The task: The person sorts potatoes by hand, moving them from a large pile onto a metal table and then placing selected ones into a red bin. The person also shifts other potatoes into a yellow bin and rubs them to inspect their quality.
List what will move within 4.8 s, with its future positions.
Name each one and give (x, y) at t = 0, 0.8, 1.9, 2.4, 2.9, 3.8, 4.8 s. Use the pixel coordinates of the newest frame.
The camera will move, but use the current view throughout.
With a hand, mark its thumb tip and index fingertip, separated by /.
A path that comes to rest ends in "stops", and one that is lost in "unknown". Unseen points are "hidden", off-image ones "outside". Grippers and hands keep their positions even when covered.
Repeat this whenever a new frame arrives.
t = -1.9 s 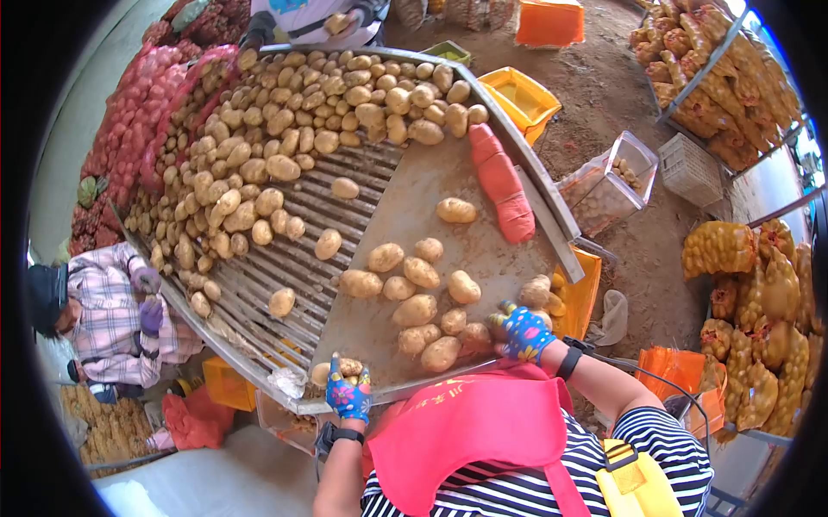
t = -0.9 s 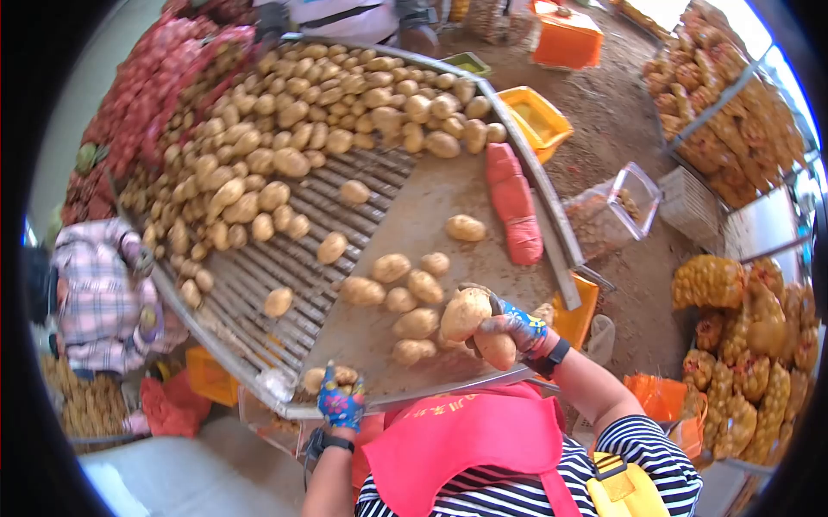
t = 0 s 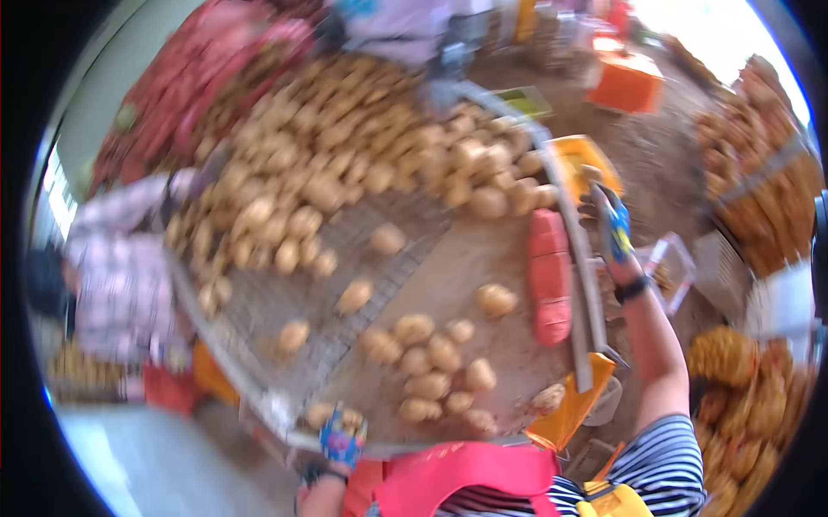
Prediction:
right hand: (594, 192)/(585, 187) (431, 361)/(392, 333) (487, 177)/(506, 175) (490, 131)/(507, 123) (464, 196)/(462, 185) (422, 230)/(420, 196) (358, 192)/(364, 165)

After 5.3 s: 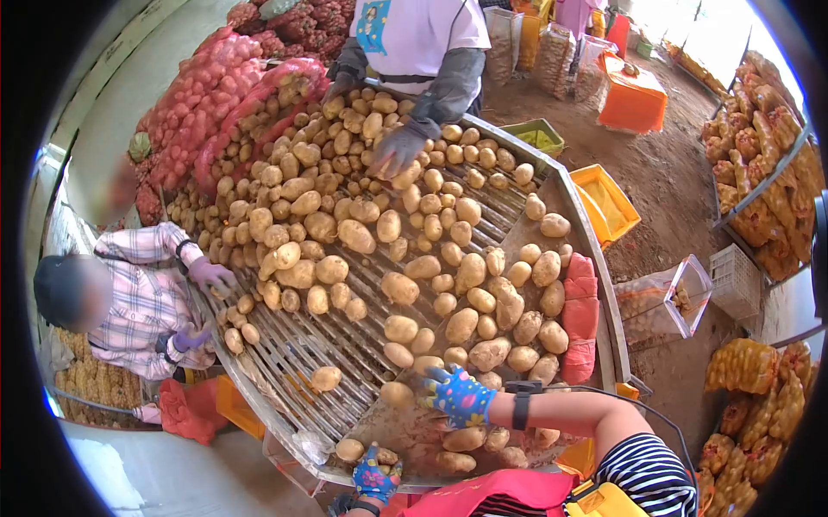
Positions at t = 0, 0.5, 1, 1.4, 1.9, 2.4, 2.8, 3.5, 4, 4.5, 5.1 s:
handful of small potatoes: (384, 458) (386, 459) (386, 459) (386, 458) (385, 456) (384, 457) (383, 457) (387, 463) outside outside hidden
few tiny potatoes: hidden hidden hidden hidden (450, 319) (464, 381) (444, 416) hidden hidden hidden hidden
left hand: (401, 464)/(378, 446) (403, 466)/(376, 446) (402, 465)/(377, 447) (401, 465)/(376, 446) (401, 464)/(374, 444) (398, 463)/(372, 443) (396, 465)/(375, 443) (366, 450)/(387, 444) (327, 513)/(334, 507) outside (373, 478)/(380, 478)
right hand: (439, 415)/(419, 394) (441, 345)/(434, 311) (411, 243)/(409, 230) (419, 273)/(423, 256) (463, 281)/(440, 280) (486, 349)/(458, 352) (461, 387)/(429, 391) (403, 409)/(403, 399) (430, 354)/(425, 338) (407, 451)/(399, 429) (458, 402)/(457, 370)

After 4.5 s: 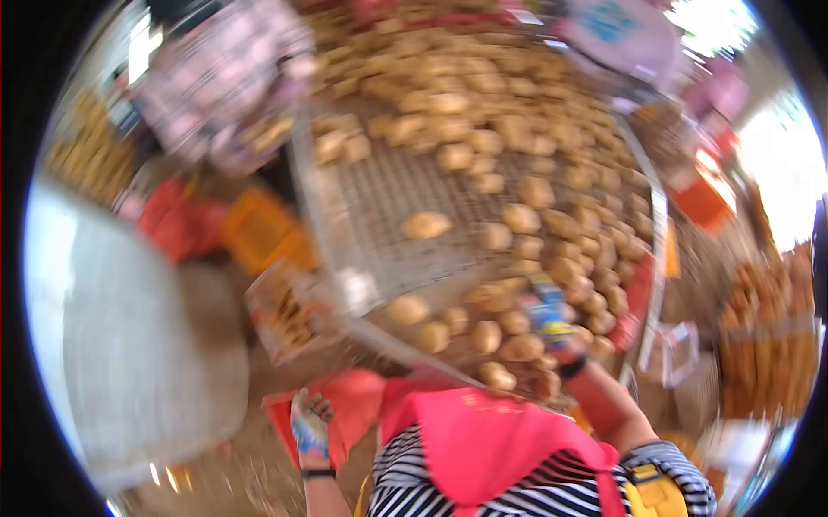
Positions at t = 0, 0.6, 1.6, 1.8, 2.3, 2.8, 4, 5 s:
handful of round potatoes: hidden (435, 366) (460, 347) (453, 343) (455, 333) (455, 325) (476, 347) (483, 327)
left hand: (297, 398)/(309, 394) (439, 348)/(443, 351) (461, 336)/(473, 345) (451, 326)/(462, 337) (441, 305)/(469, 310) (429, 295)/(466, 294) (449, 307)/(483, 322) (473, 304)/(484, 303)
right hand: (532, 313)/(525, 290) (554, 301)/(568, 271) (573, 264)/(584, 249) (560, 277)/(570, 253) (556, 284)/(534, 277) (538, 249)/(541, 224) (549, 260)/(524, 260) (574, 253)/(580, 240)

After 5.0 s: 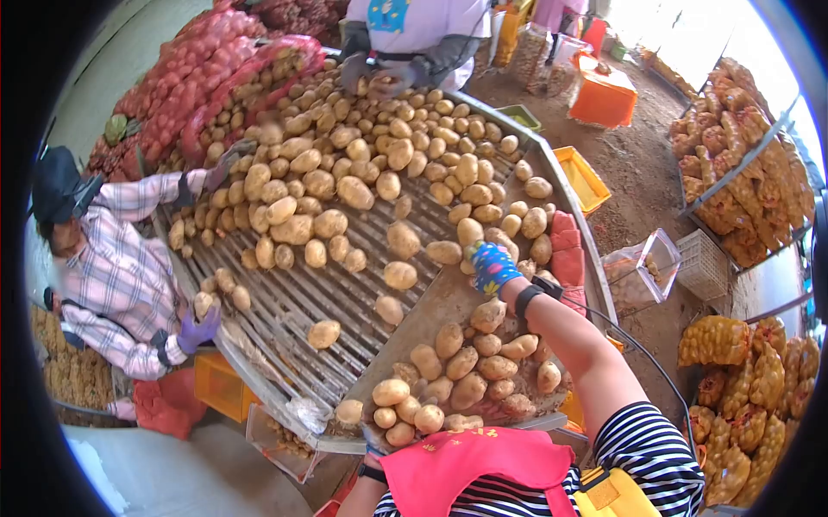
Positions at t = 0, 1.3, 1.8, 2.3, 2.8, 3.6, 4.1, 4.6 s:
handful of round potatoes: (402, 410) outside outside outside outside (325, 503) (297, 496) hidden
few smooth pale potatoes: hidden hidden (339, 500) (351, 501) (349, 501) (363, 480) (359, 476) (424, 454)
left hand: (381, 397)/(395, 387) outside/(335, 501) outside outside outside/(305, 515) (298, 496)/(309, 477) (276, 498)/(276, 479) (273, 454)/(283, 440)
right hand: (469, 277)/(470, 260) (338, 516)/(329, 497) (317, 486)/(327, 495) (330, 490)/(337, 492) (331, 490)/(337, 493) (351, 453)/(347, 470) (349, 438)/(346, 474) (431, 458)/(410, 442)

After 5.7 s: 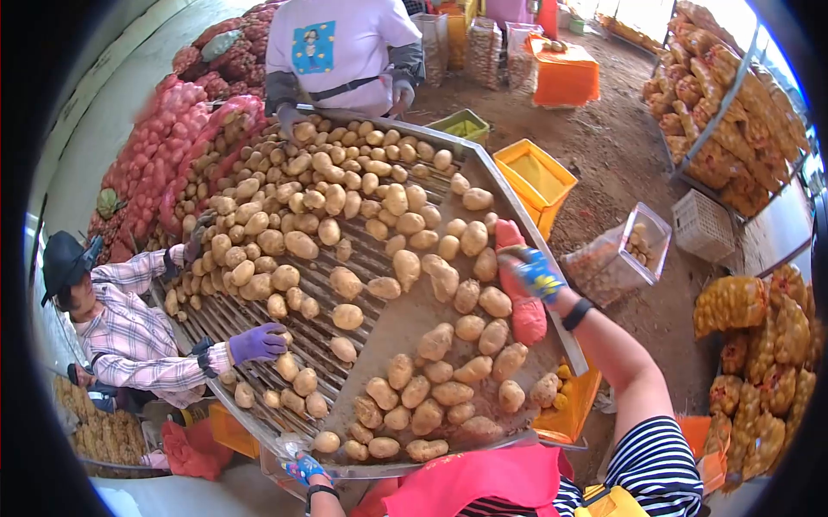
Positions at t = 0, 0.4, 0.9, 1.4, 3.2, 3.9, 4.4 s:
few medium potatoes: (510, 261) (470, 197) (424, 276) (478, 228) hidden hidden hidden
medium brown potato: hidden hidden hidden (443, 268) (443, 268) (464, 305) hidden
right hand: (506, 259)/(503, 249) (464, 208)/(463, 207) (433, 294)/(428, 279) (485, 232)/(477, 224) unknown

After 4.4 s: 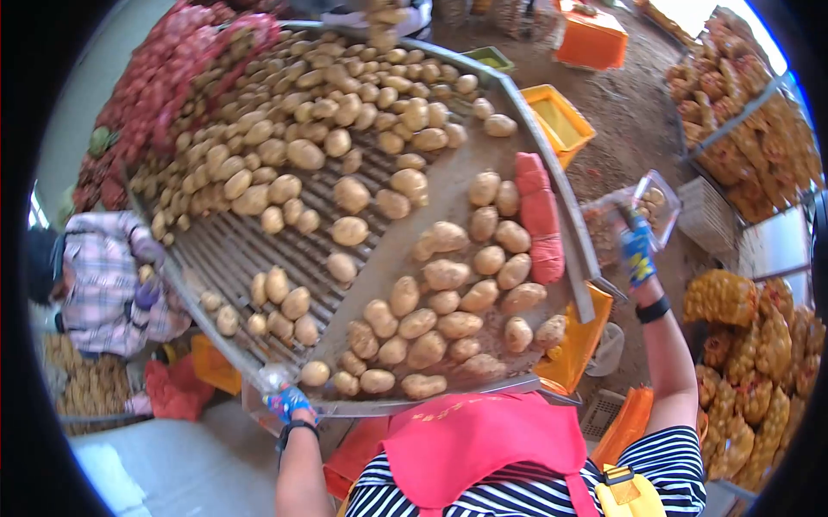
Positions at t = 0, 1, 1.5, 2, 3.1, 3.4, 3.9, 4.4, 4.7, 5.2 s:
handful of mixed potatoes: hidden hidden (333, 396) (356, 376) (347, 387) (301, 447) (328, 513) hidden hidden hidden
left hand: (282, 383)/(279, 393) (332, 379)/(306, 362) (408, 393)/(388, 358) (377, 380)/(344, 349) (335, 362)/(374, 356) (291, 427)/(308, 422) outside/(319, 509) (314, 469)/(303, 468) (322, 399)/(299, 382) (365, 359)/(342, 337)
right hand: (613, 218)/(612, 208) (482, 304)/(474, 318) (442, 361)/(423, 371) (438, 373)/(418, 379) (430, 376)/(420, 357) (435, 378)/(428, 374) (378, 415)/(373, 411) (366, 395)/(355, 380) (434, 391)/(413, 372) (474, 371)/(470, 358)

